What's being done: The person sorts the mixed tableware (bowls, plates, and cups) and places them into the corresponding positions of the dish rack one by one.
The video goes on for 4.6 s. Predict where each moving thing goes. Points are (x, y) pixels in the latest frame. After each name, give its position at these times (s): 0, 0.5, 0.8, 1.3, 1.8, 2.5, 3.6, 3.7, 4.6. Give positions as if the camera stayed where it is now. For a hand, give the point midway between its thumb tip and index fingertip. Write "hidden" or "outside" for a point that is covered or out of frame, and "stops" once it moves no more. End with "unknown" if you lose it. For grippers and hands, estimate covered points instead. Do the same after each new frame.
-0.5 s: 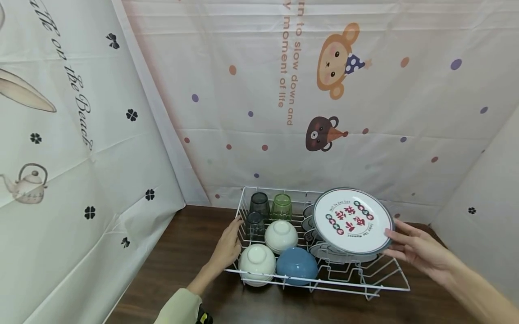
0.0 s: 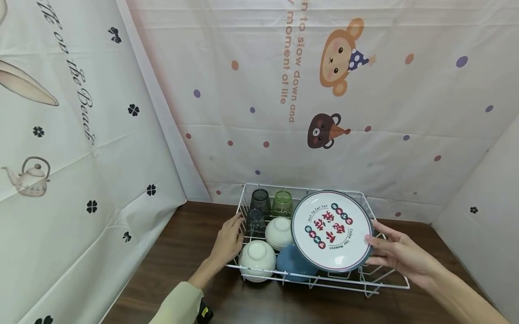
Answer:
white plate with red lettering and dark rim: (332, 230) (316, 239) (312, 239) (309, 236) (305, 222) (339, 234) (354, 250) (355, 250) (356, 254)
left hand: (243, 228) (274, 225) (279, 228) (279, 227) (276, 216) (317, 224) (339, 238) (339, 239) (344, 246)
right hand: (373, 230) (353, 233) (350, 234) (344, 233) (392, 232) (391, 245) stops

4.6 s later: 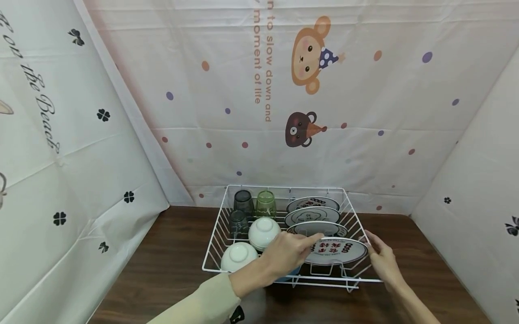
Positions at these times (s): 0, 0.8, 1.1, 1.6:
white plate with red lettering and dark rim: (332, 251) (336, 259) stops
left hand: (320, 244) (328, 250) stops
right hand: (369, 240) (370, 238) (366, 232) (361, 218)

